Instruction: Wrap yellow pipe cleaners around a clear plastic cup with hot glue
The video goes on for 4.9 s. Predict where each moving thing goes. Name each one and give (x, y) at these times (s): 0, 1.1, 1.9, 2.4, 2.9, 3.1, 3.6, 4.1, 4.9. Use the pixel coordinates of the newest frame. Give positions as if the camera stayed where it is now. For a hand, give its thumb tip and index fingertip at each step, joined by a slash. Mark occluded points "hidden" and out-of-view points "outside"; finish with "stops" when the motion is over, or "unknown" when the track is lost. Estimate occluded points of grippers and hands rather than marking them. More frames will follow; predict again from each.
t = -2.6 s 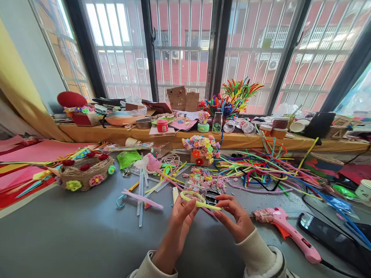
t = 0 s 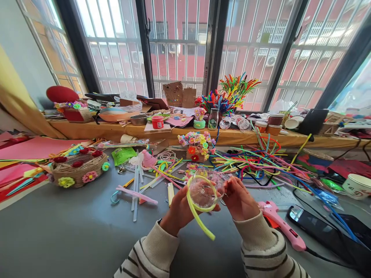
clear plastic cup with yellow pipe cleaner: (203, 192) (168, 172) (145, 167) (141, 166) (173, 174) (177, 176) (188, 182) (192, 185) (197, 187)
left hand: (187, 185)/(211, 184) (157, 174)/(168, 169) (136, 175)/(144, 173) (130, 175)/(139, 172) (163, 177)/(181, 172) (166, 177)/(184, 173) (186, 186)/(187, 180) (187, 187)/(192, 181) (192, 192)/(197, 188)
right hand: (233, 181)/(231, 182) (221, 212)/(220, 210) (232, 204)/(230, 202) (242, 200)/(245, 195) (190, 196)/(193, 191) (191, 195)/(192, 198) (208, 192)/(207, 190) (206, 196)/(205, 197) (213, 190)/(216, 185)

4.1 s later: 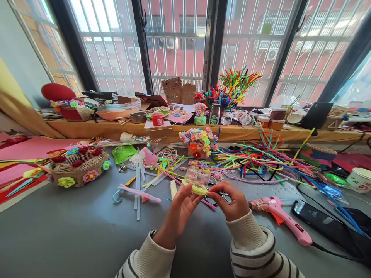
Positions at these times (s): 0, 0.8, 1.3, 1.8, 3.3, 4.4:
clear plastic cup with yellow pipe cleaner: (196, 182) (200, 184) (205, 188) (208, 204) (196, 183) (205, 203)
pink hot glue gun: (279, 213) (279, 213) (279, 213) (279, 213) (275, 209) (240, 182)
left hand: (191, 184)/(195, 178) (195, 189)/(201, 185) (196, 188)/(207, 187) (199, 202)/(196, 197) (196, 191)/(194, 193) (206, 205)/(203, 204)
right hand: (210, 193)/(210, 194) (218, 187)/(220, 182) (208, 198)/(211, 177) (215, 207)/(211, 185) (269, 211)/(281, 213) (238, 189)/(247, 179)

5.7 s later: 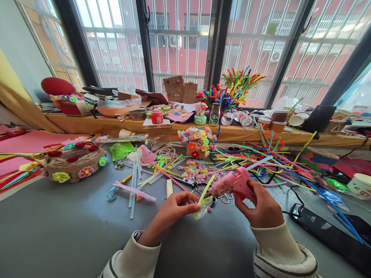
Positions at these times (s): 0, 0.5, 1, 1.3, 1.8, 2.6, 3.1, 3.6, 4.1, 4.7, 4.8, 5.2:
pink hot glue gun: (238, 183) (239, 183) (241, 182) (242, 182) (243, 181) (244, 181) (245, 181) (245, 181) (246, 181) stops
right hand: (237, 192)/(245, 182) (240, 192)/(247, 183) (242, 191)/(248, 183) (243, 191)/(248, 183) (244, 190)/(250, 183) (247, 189)/(251, 182) (248, 189)/(252, 182) (248, 189)/(253, 182) (250, 189)/(254, 182) stops

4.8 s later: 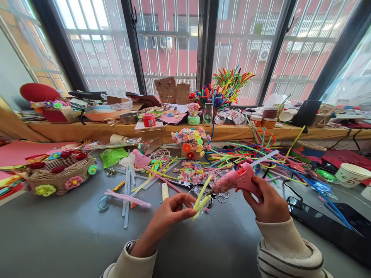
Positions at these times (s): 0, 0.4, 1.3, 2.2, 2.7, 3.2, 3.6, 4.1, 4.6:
clear plastic cup with yellow pipe cleaner: (199, 205) (200, 205) (200, 204) (197, 198) (197, 202) (200, 217) (200, 198) (198, 200) (197, 201)
pink hot glue gun: (241, 178) (242, 178) (242, 178) (260, 193) (267, 200) (271, 207) stops
left hand: (197, 212)/(196, 205) (197, 212)/(196, 207) (197, 212)/(195, 209) (190, 205)/(189, 201) (191, 208)/(191, 199) (187, 223)/(193, 204) (193, 209)/(194, 181) (184, 188)/(202, 192) (188, 194)/(198, 191)
right hand: (245, 187)/(249, 179) (245, 186)/(249, 180) (247, 185)/(250, 179) (257, 195)/(265, 197) (256, 194)/(260, 189) (211, 233)/(203, 197) (203, 213)/(209, 189) (205, 211)/(208, 185) (216, 210)/(216, 184)

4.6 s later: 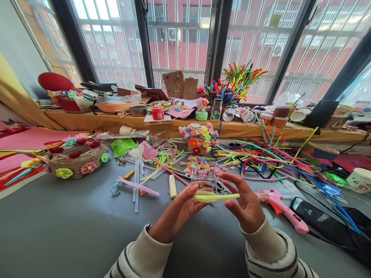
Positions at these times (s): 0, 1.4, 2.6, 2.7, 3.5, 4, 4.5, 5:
left hand: (196, 185)/(206, 183) (195, 185)/(206, 184) (203, 200)/(206, 183) (202, 198)/(206, 183) (201, 192)/(208, 182) (204, 197)/(203, 177) stops
right hand: (225, 201)/(224, 177) (224, 195)/(229, 198) (224, 194)/(228, 197) (224, 194)/(228, 197) (221, 194)/(225, 197) (217, 195)/(221, 198) stops

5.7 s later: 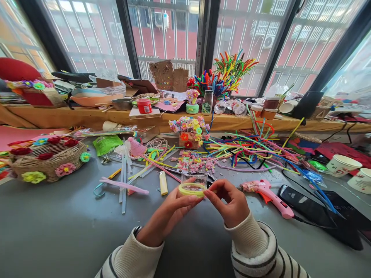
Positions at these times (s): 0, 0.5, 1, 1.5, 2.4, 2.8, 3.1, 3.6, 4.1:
right hand: (206, 192)/(210, 193) (205, 193)/(209, 193) (206, 192)/(209, 194) (205, 191)/(208, 194) (205, 191)/(208, 194) (205, 191)/(208, 194) (204, 192)/(207, 194) (204, 193)/(207, 195) (205, 195)/(210, 172)

